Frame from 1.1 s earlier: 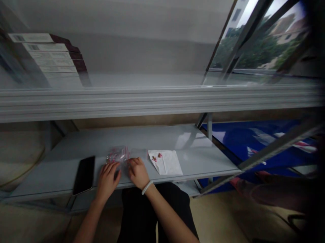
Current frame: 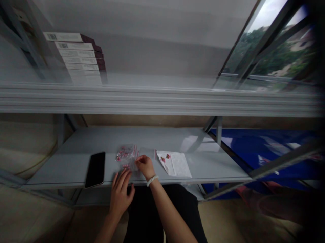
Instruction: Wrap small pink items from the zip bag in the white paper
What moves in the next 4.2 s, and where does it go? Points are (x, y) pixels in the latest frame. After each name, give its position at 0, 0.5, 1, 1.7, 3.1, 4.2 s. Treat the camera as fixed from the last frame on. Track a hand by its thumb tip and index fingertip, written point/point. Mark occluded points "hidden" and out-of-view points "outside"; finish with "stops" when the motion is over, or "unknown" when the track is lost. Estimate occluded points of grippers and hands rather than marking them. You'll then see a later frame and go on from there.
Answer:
small clear empty zip bag: (142, 157) (145, 167) (165, 185) (166, 182) (164, 181) (166, 184)
left hand: (130, 183)/(133, 172) (145, 173)/(143, 171) (167, 178)/(165, 186) (166, 180)/(164, 186) (157, 178)/(156, 183) (169, 187)/(172, 170)
right hand: (136, 161)/(137, 160) (149, 168)/(150, 163) (165, 184)/(166, 180) (168, 183)/(167, 185) (170, 178)/(170, 176) (167, 184)/(169, 181)

